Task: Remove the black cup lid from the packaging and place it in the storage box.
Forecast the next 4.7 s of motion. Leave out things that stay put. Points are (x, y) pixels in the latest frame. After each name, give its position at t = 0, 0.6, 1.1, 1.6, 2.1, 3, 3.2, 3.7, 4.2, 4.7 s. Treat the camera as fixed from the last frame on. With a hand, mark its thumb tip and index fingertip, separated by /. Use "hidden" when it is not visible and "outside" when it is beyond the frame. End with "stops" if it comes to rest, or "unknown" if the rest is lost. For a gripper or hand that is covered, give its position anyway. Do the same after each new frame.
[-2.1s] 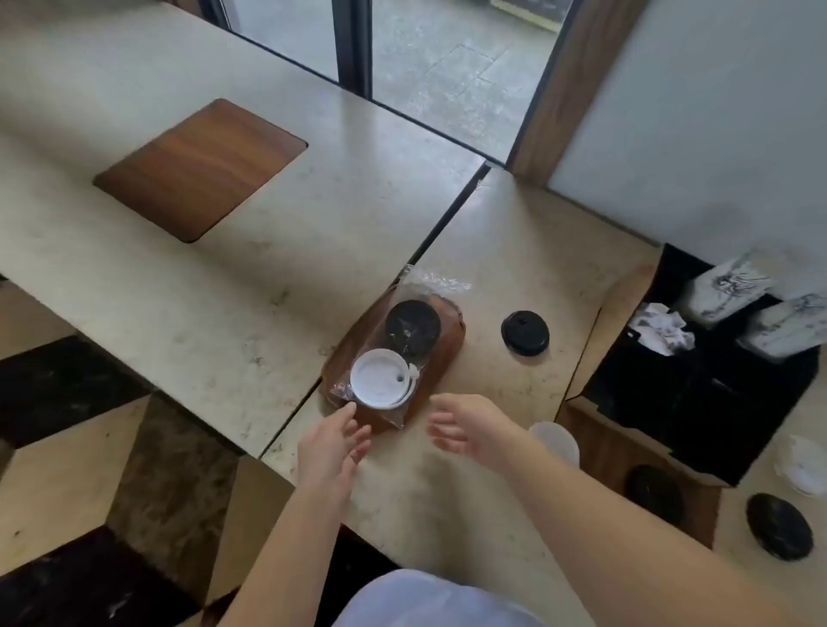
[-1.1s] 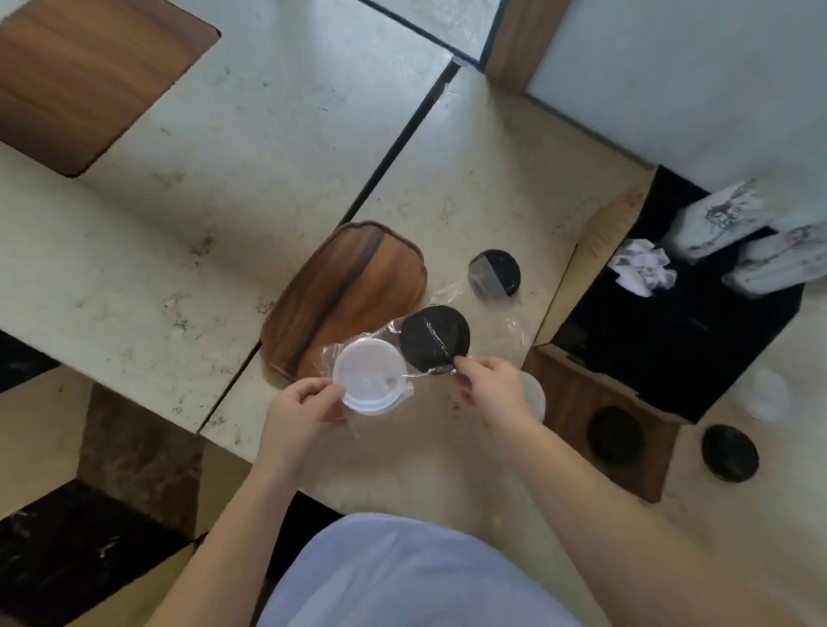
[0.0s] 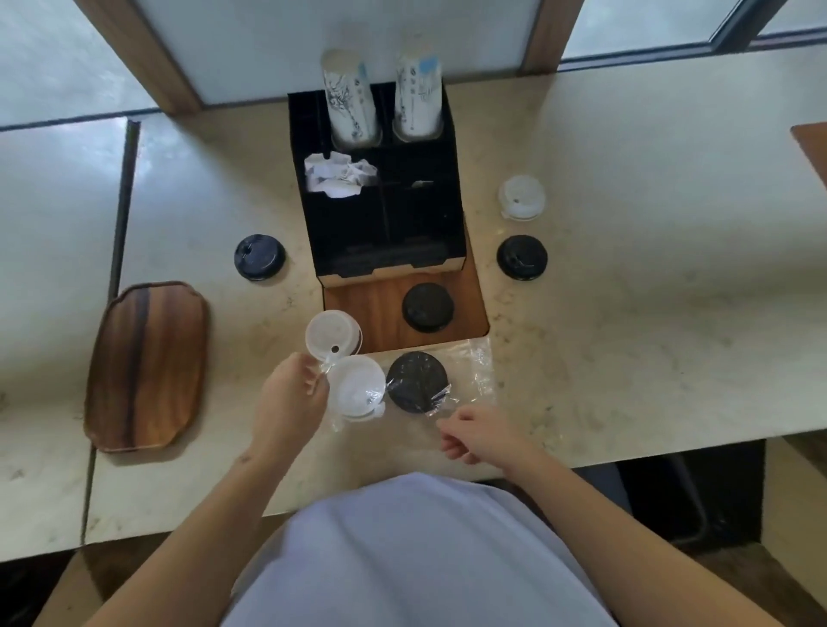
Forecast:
clear plastic bag: (416, 381) (457, 377) (455, 374) (455, 379) (458, 385) (456, 386) (456, 389) (454, 384) (456, 379) (450, 377)
small stack of black lids: (417, 381) (435, 376) (435, 377) (435, 378) (434, 378) (433, 380) (432, 379) (433, 380) (431, 383) (414, 386)
left hand: (320, 379)/(317, 373) (434, 410)/(443, 370) (436, 406)/(440, 373) (435, 405)/(440, 372) (435, 408)/(438, 372) (436, 404)/(437, 370) (435, 404)/(438, 370) (435, 409)/(436, 372) (436, 410)/(438, 370) (379, 419)/(365, 366)
right hand: (439, 422)/(447, 435) (471, 392)/(488, 387) (475, 372)/(482, 379) (496, 361)/(494, 371) (524, 370)/(526, 379) (501, 399)/(502, 399) (501, 397)/(501, 397) (480, 382)/(493, 387) (486, 381)/(492, 394) (486, 375)/(480, 380)

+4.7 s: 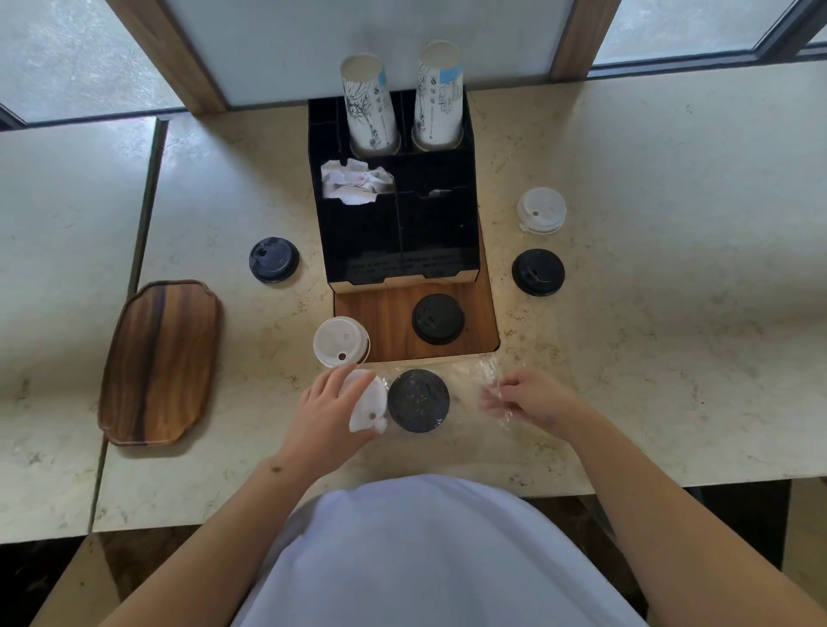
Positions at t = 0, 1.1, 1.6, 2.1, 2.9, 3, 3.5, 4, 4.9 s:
clear plastic bag: (455, 394) (427, 394) stops
small stack of black lids: (419, 399) (416, 399) (419, 402) (492, 384) (427, 217) (427, 224) (426, 254) (423, 251) (431, 248)
right hand: (492, 393)/(486, 397) (428, 396)/(433, 391) (433, 395)/(435, 383) (499, 371)/(505, 374) (437, 240)/(437, 203) (437, 248)/(437, 213) (443, 274)/(435, 240) (448, 274)/(420, 229) (520, 349)/(517, 341)

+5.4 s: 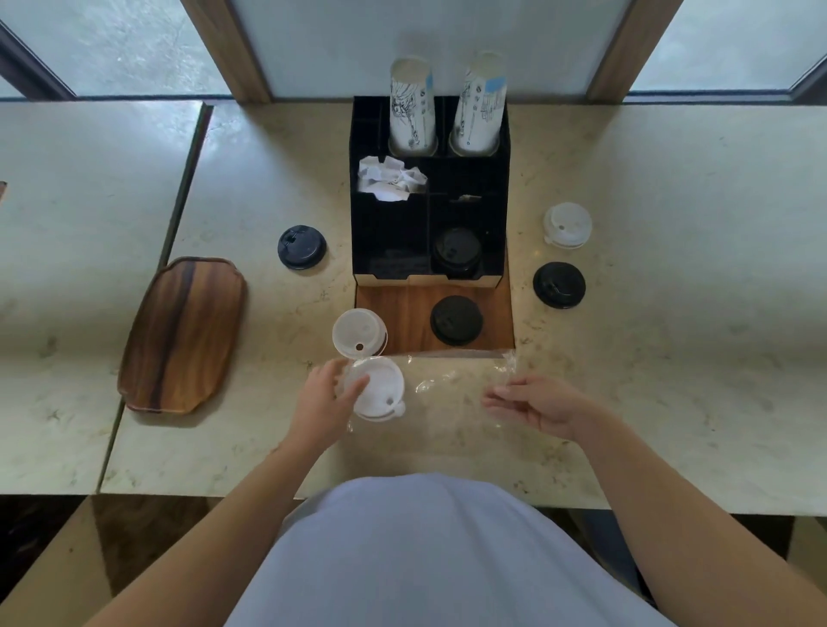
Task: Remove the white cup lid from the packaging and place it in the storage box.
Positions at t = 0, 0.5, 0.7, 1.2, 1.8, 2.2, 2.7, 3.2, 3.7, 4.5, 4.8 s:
clear plastic bag: (433, 393) (449, 409) (456, 415) (463, 409) (464, 411) (443, 408) (352, 381) (265, 340) (297, 342) (257, 329) (276, 315)
small stack of white lids: (376, 388) (402, 408) (411, 414) (427, 405) (427, 408) (429, 411) (428, 367) (417, 345) (423, 335) (407, 321) (400, 299)
left hand: (367, 378)/(350, 362) (380, 401)/(371, 409) (390, 411)/(384, 415) (401, 412)/(403, 402) (381, 375)/(393, 388) (353, 382)/(358, 385) (240, 372)/(249, 371) (209, 400)/(213, 388) (233, 413)/(236, 413) (183, 396)/(176, 393) (254, 365)/(280, 321)
right hand: (496, 392)/(487, 395) (482, 410)/(469, 413) (481, 421)/(468, 420) (447, 404)/(450, 407) (444, 417)/(443, 411) (445, 416)/(442, 407) (441, 374)/(438, 377) (425, 354)/(424, 361) (426, 333)/(429, 341) (406, 319)/(417, 323) (386, 294)/(411, 289)

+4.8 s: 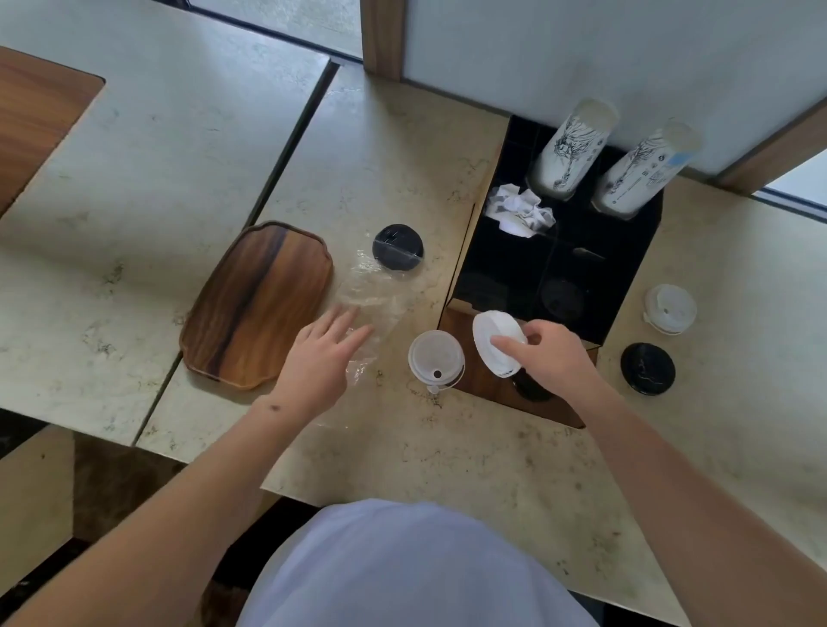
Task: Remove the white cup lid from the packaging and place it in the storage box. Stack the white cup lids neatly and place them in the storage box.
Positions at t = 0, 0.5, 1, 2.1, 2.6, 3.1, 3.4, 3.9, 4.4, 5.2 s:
clear plastic bag: (364, 317) (371, 335) stops
small stack of white lids: (499, 343) (490, 268) (486, 279) (496, 281) stops
white cup lid: (435, 358) (435, 358) (435, 358) (449, 358) (525, 385) (590, 381) (591, 353) (590, 353) (589, 391) (549, 365)
white cup lid: (671, 310) (671, 310) (671, 310) (671, 310) (671, 310) (671, 310) (671, 308) (692, 289) (614, 379) (545, 356)
left hand: (329, 362)/(367, 324) (374, 378)/(383, 331) (372, 390)/(381, 332) (451, 382)/(432, 330) (547, 372)/(516, 339) (602, 348)/(603, 352) (589, 311)/(605, 324) (584, 310)/(605, 329) (602, 329)/(613, 355) (550, 312)/(575, 335)
right hand: (492, 336)/(513, 335) (492, 287)/(509, 260) (480, 301)/(498, 261) (472, 388)/(468, 378) (532, 388)/(524, 392) (615, 380)/(587, 402) (673, 315)/(703, 300) (690, 289)/(734, 272) (625, 419)/(650, 322) (535, 397)/(561, 305)

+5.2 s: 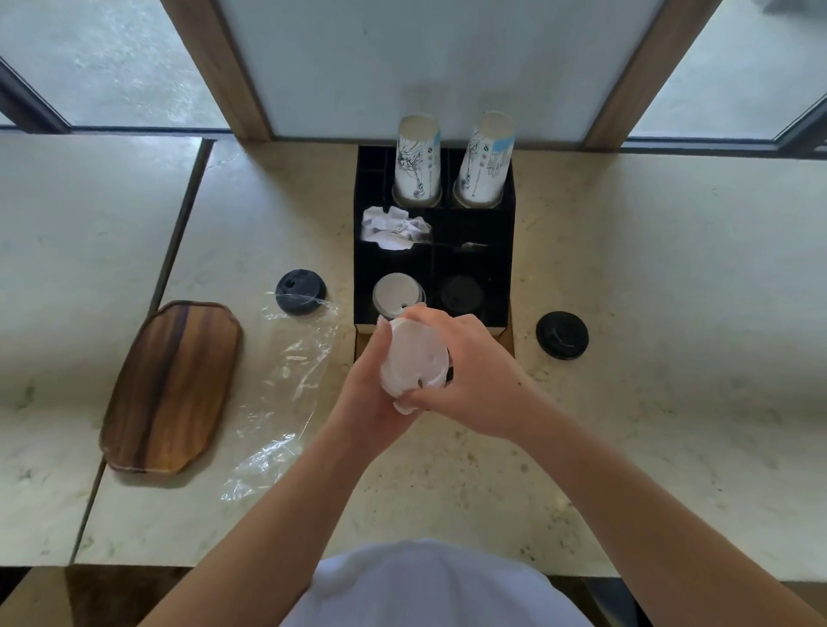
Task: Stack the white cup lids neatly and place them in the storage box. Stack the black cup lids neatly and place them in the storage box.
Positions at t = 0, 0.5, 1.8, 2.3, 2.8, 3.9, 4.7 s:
white cup lid: (411, 366) (401, 333) (396, 297) stops
white cup lid: (415, 357) (401, 327) (395, 292) stops
left hand: (393, 318)/(440, 329) (398, 304)/(395, 305) (385, 300)/(371, 296) (385, 310)/(382, 302) (382, 302)/(379, 299) (387, 313)/(380, 292) (419, 374)/(431, 384)
right hand: (398, 400)/(406, 308) (420, 318)/(430, 302) (400, 263)/(393, 279) (398, 270)/(398, 285) (402, 277)/(401, 289) (466, 332)/(468, 309) (436, 392)/(460, 342)

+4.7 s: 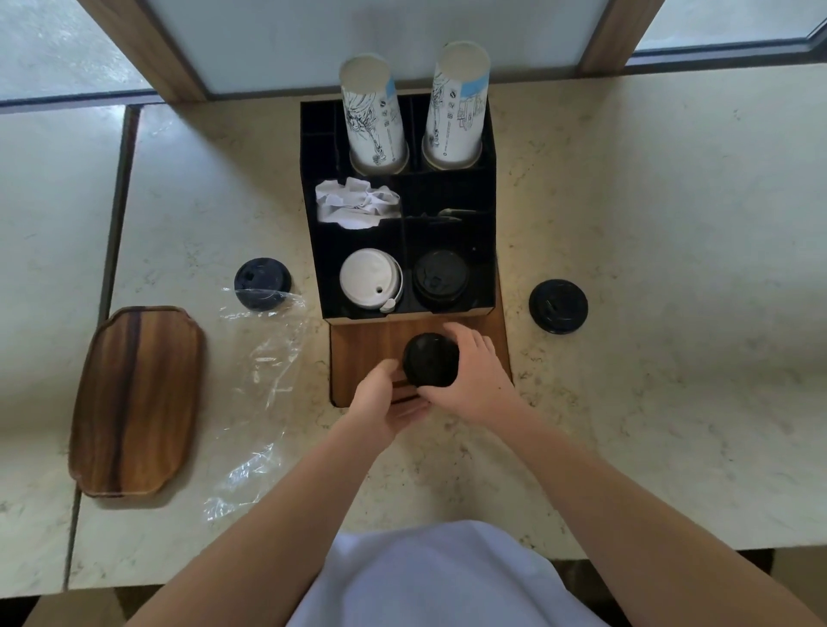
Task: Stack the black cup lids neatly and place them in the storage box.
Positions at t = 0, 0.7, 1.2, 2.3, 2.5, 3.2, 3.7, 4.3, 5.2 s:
black cup lid: (430, 361) (418, 373) (402, 377) (406, 398) (403, 407) (377, 409) (276, 375) (277, 361) (288, 373)
black cup lid: (558, 305) (555, 303) (501, 305) (463, 340) (440, 374) (385, 402) (276, 367) (288, 351) (291, 367)
left hand: (400, 367)/(415, 374) (406, 337)/(439, 346) (391, 341)/(421, 349) (391, 360)/(439, 370) (404, 369)/(448, 382) (371, 344)/(426, 373) (255, 342)/(310, 330) (250, 327)/(299, 311) (267, 333)/(328, 330)
right hand: (419, 389)/(444, 327) (540, 316)/(578, 280) (477, 325)/(518, 282) (452, 363)/(459, 328) (429, 409)/(442, 343) (388, 442)/(376, 354) (298, 398)/(254, 341) (300, 392)/(283, 306) (311, 406)/(279, 323)

